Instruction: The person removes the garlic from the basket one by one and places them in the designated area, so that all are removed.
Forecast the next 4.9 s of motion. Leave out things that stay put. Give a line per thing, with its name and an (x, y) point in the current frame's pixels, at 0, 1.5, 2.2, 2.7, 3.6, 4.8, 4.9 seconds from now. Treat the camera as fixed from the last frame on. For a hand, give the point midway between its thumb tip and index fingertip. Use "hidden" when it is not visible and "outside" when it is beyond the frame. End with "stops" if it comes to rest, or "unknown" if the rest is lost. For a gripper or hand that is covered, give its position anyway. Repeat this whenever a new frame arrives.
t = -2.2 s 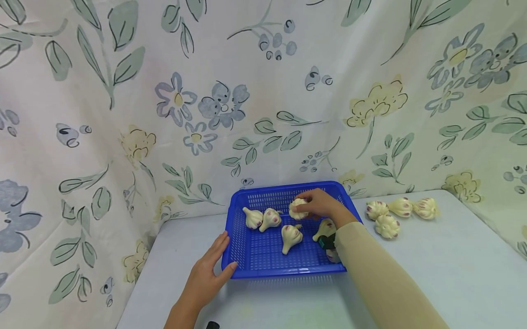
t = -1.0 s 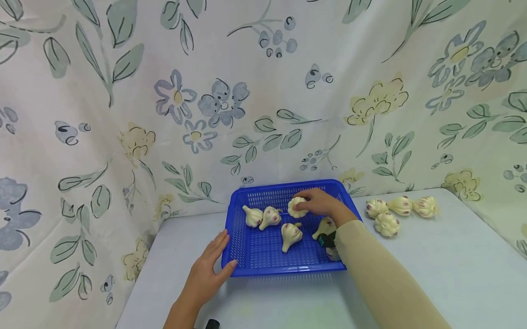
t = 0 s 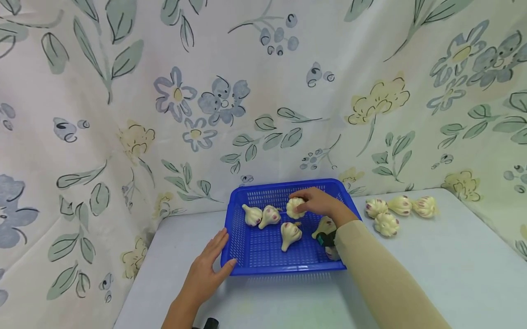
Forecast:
white garlic bulb: (296, 208) (410, 197) (420, 216) (413, 226) (410, 225) stops
right hand: (292, 205) (418, 192) (427, 214) (420, 221) stops

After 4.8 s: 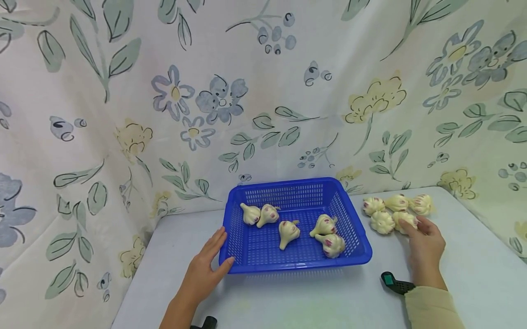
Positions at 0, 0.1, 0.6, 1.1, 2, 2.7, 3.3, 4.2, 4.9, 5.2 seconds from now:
white garlic bulb: (288, 232) (288, 232) (288, 232) (288, 232) (288, 232) (288, 232) (288, 232) (284, 236) (283, 240) (281, 243)
right hand: (413, 217) (413, 217) (413, 217) (416, 215) (423, 196) (320, 205) (275, 218) (278, 239) (280, 239) (279, 244)

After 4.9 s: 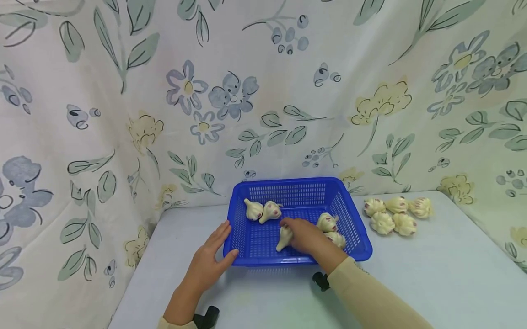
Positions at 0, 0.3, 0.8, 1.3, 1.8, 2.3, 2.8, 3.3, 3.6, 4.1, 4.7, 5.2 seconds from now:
white garlic bulb: (286, 236) (283, 239) (282, 238) (282, 235) (279, 229) (278, 223) (278, 221) (278, 218) (278, 218) (289, 210) (330, 200) (378, 199)
right hand: (283, 235) (282, 240) (277, 242) (274, 241) (274, 232) (273, 226) (273, 223) (273, 222) (275, 224) (285, 212) (331, 199) (382, 199)

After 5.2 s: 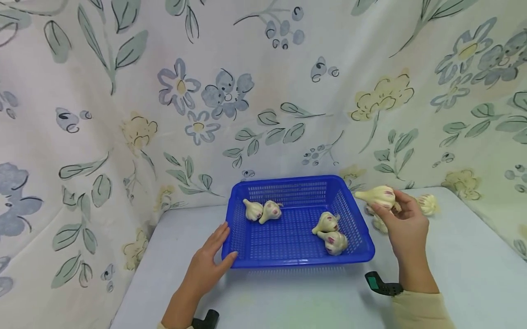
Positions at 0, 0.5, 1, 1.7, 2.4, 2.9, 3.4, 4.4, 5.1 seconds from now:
white garlic bulb: (380, 197) (424, 202) (447, 226) (439, 228) (432, 225) stops
right hand: (384, 198) (430, 200) (453, 222) (449, 227) (441, 227) (437, 224) (442, 224) (349, 142) (274, 189)

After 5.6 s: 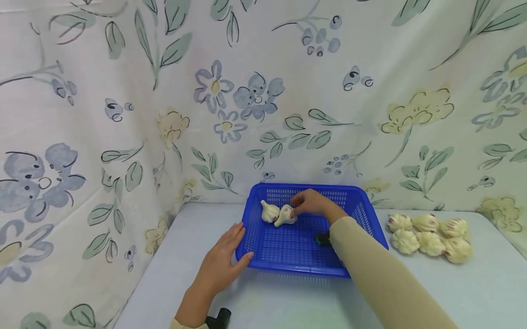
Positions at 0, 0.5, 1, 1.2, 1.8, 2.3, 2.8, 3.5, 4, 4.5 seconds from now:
white garlic bulb: (287, 215) (286, 216) (286, 215) (286, 215) (287, 215) (288, 214) (288, 211) (297, 196) (315, 188) (353, 184)
right hand: (290, 209) (288, 212) (287, 216) (286, 217) (287, 218) (288, 218) (288, 215) (296, 198) (314, 189) (354, 183)

